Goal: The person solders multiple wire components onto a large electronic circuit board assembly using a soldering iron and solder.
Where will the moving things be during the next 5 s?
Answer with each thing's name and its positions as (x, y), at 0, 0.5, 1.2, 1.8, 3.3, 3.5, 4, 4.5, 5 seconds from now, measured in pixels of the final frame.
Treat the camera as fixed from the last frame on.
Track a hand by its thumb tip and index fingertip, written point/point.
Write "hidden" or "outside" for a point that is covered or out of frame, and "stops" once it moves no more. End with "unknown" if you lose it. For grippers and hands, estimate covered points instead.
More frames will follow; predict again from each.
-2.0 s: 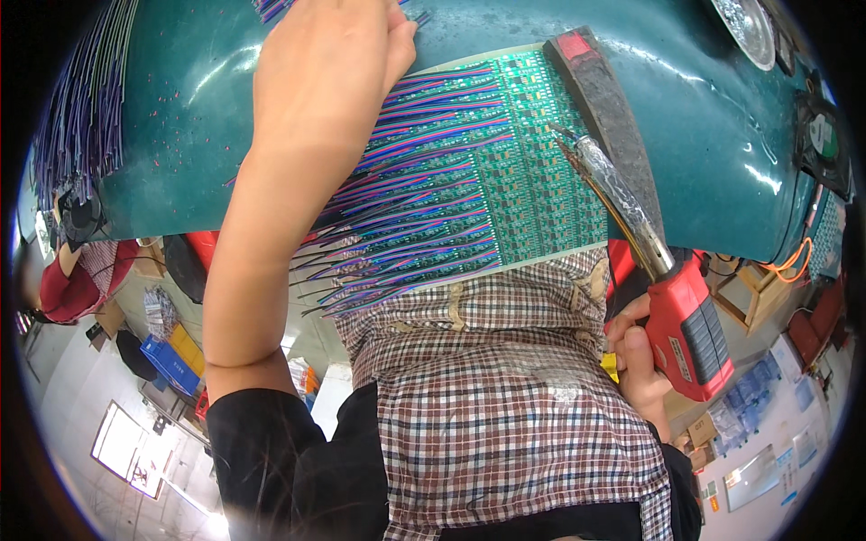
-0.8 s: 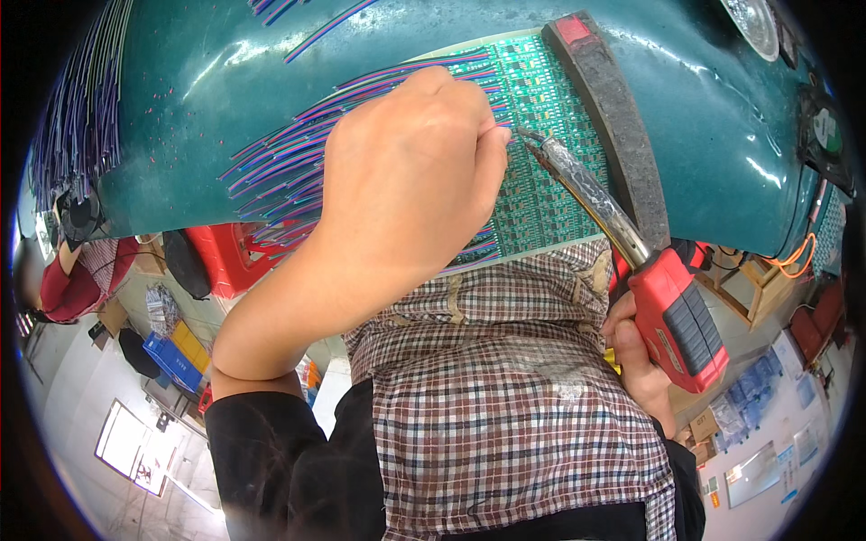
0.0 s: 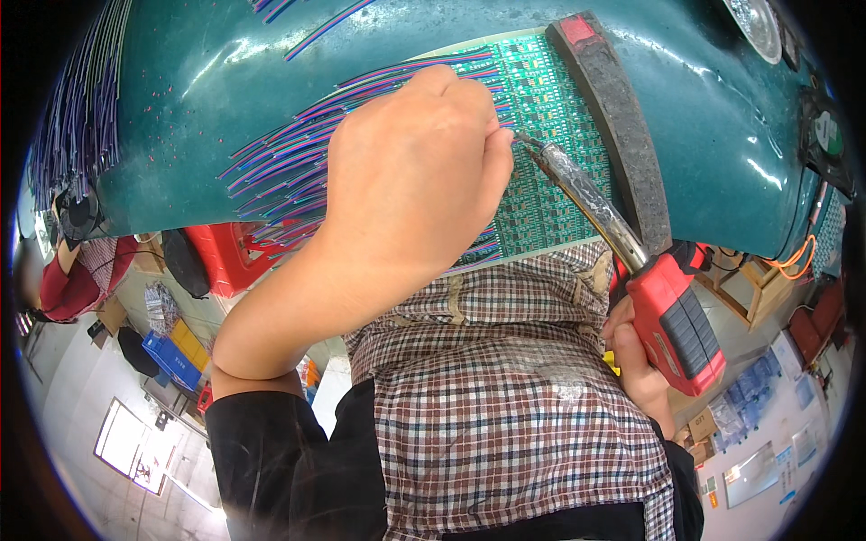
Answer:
red soldering gun: (656, 281) (659, 287) (660, 289) (667, 289) (674, 262) (676, 265) (685, 274) (666, 294) (654, 285)
multicolored ribbon wire: (327, 26) (327, 26) (327, 26) (327, 26) (327, 26) (358, 40) (436, 87) (506, 141) (509, 136)
left hand: (495, 130)/(467, 136) (495, 130)/(468, 137) (496, 132)/(471, 136) (497, 134)/(472, 138) (478, 99)/(459, 92) (427, 30)/(402, 23) (391, 12)/(367, 10) (502, 151)/(472, 160) (503, 142)/(470, 156)
right hand: (599, 332)/(606, 312) (599, 338)/(609, 319) (601, 339)/(611, 317) (604, 339)/(611, 323) (613, 314)/(626, 279) (618, 316)/(630, 282) (625, 325)/(638, 290) (608, 338)/(613, 321) (598, 338)/(605, 317)

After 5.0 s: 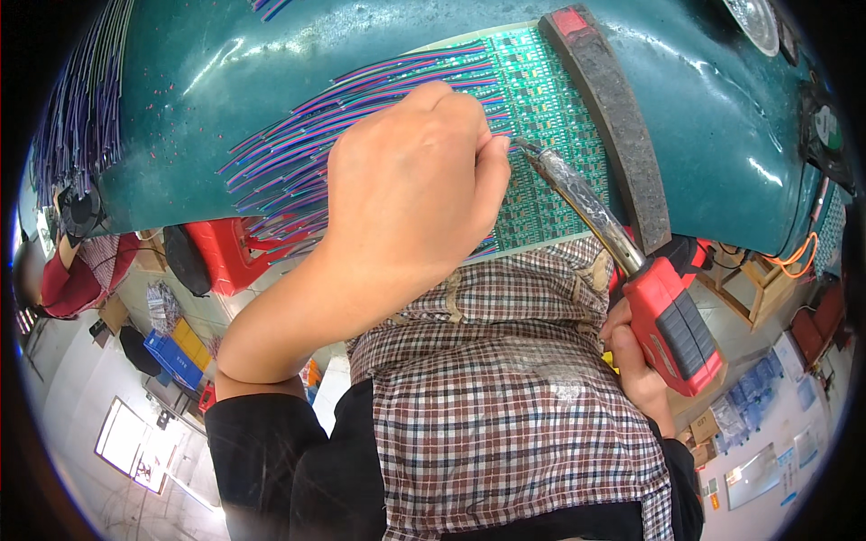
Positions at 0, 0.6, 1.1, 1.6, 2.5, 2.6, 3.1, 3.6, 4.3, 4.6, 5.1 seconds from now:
red soldering gun: (652, 283) (653, 285) (659, 288) (661, 290) (794, 276) (835, 275) (834, 214) (834, 179) (673, 297) (658, 286) (654, 284)
multicolored ribbon wire: (502, 133) (503, 133) (504, 134) (504, 134) (502, 134) (489, 139) (424, 165) (424, 165) hidden hidden hidden
multicolored ribbon wire: hidden hidden hidden hidden hidden hidden outside outside (471, 173) stops
right hand: (596, 336)/(602, 314) (599, 337)/(607, 315) (602, 338)/(610, 317) (603, 338)/(612, 319) (727, 307)/(735, 270) (788, 295)/(795, 256) (789, 235)/(795, 207) (791, 208)/(795, 182) (617, 350)/(633, 298) (605, 334)/(609, 312) (601, 336)/(607, 316)

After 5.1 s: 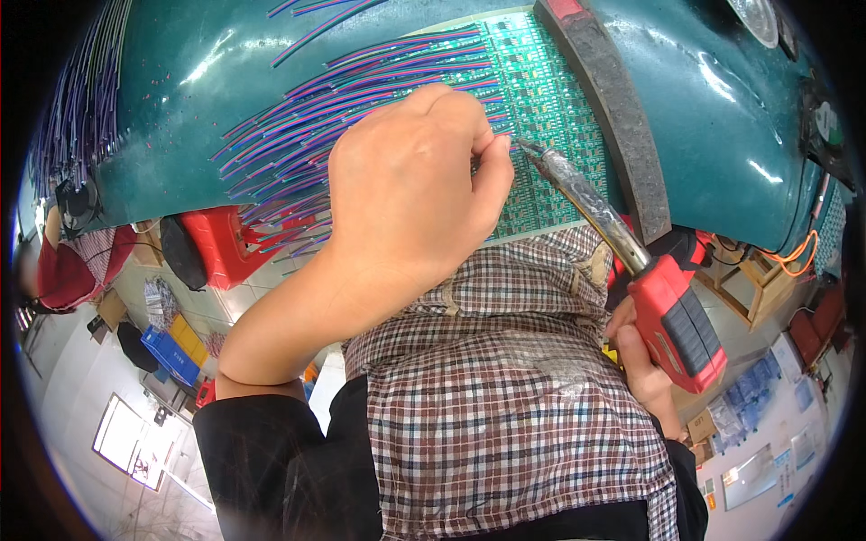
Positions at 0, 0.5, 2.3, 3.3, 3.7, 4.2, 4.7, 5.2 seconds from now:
red soldering gun: (656, 280) (659, 287) (660, 293) (674, 292) (675, 292) (665, 295) (653, 290) (658, 292)
multicolored ribbon wire: (475, 161) (478, 161) (485, 159) (436, 163) (436, 163) hidden hidden hidden
multicolored ribbon wire: (319, 30) (319, 30) (319, 30) (381, 7) (427, 76) (479, 168) stops
left hand: (497, 139)/(464, 153) (496, 139)/(466, 154) (494, 145)/(472, 150) (357, 16)/(337, 11) (442, 71)/(427, 61) (494, 155)/(469, 157) (498, 153)/(470, 162) (496, 152)/(468, 164)
right hand: (602, 332)/(608, 312) (603, 336)/(609, 317) (603, 340)/(612, 319) (621, 335)/(621, 331) (623, 335)/(622, 330) (606, 338)/(616, 318) stops

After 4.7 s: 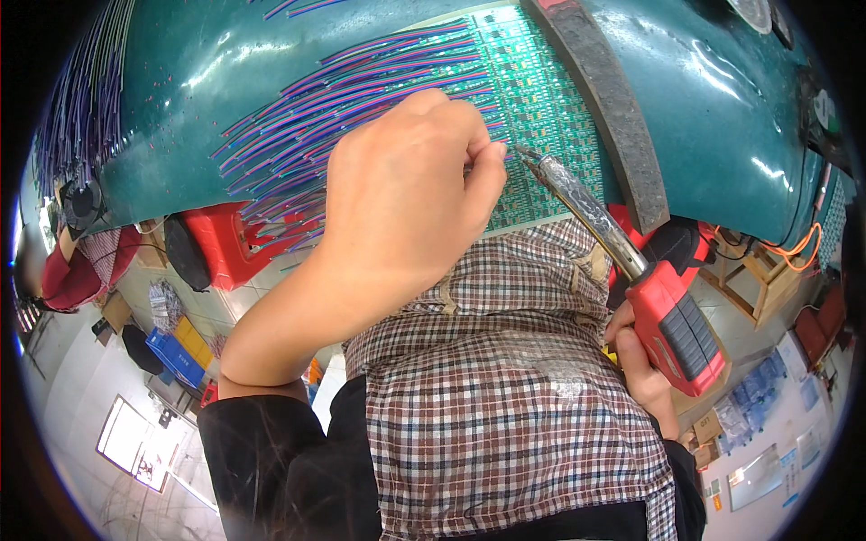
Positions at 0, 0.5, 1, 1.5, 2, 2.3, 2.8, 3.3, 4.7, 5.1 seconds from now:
multicolored ribbon wire: (468, 166) (472, 163) (498, 143) (499, 145) (502, 146) (500, 146) (501, 149) (433, 179) hidden hidden
multicolored ribbon wire: (317, 5) (317, 5) (317, 5) (317, 5) (317, 5) (317, 5) (317, 5) hidden (503, 158) (502, 159)
left hand: (491, 148)/(463, 157) (489, 146)/(461, 159) (489, 147)/(463, 159) (488, 152)/(466, 159) (486, 155)/(464, 159) (488, 158)/(463, 159) (487, 157)/(465, 157) (421, 32)/(403, 23) (495, 163)/(467, 178) (496, 163)/(468, 178)

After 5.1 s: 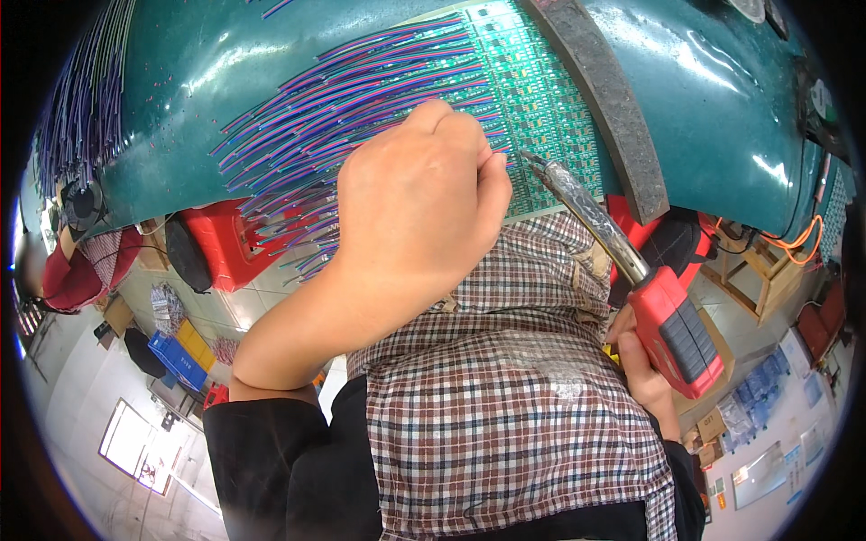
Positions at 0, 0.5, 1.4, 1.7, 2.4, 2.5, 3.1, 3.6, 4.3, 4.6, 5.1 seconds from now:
multicolored ribbon wire: (499, 150) (502, 152) (503, 155) (506, 157) (446, 179) (437, 182) (437, 182) (437, 182) hidden hidden hidden
multicolored ribbon wire: hidden hidden hidden hidden hidden hidden outside (416, 66) (472, 189) stops
left hand: (494, 156)/(466, 171) (494, 157)/(470, 172) (492, 161)/(471, 169) (493, 164)/(472, 168) (484, 135)/(462, 128) (426, 47)/(403, 39) outside (424, 63)/(410, 51) (496, 181)/(477, 175) (497, 171)/(475, 175) (495, 170)/(474, 172)

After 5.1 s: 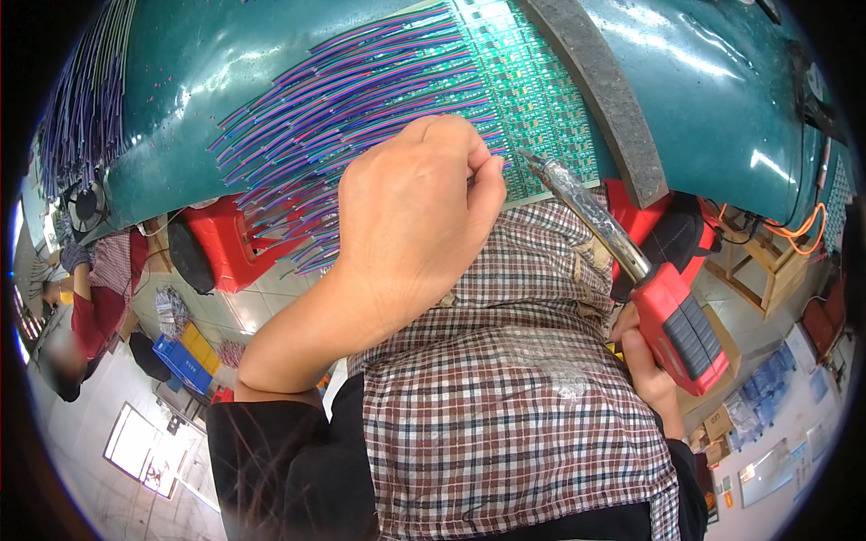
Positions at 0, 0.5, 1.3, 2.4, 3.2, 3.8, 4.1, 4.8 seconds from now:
multicolored ribbon wire: (472, 179) (475, 178) hidden (429, 191) hidden hidden hidden hidden
multicolored ribbon wire: hidden hidden hidden hidden (492, 135) (467, 192) (473, 190) (473, 187)

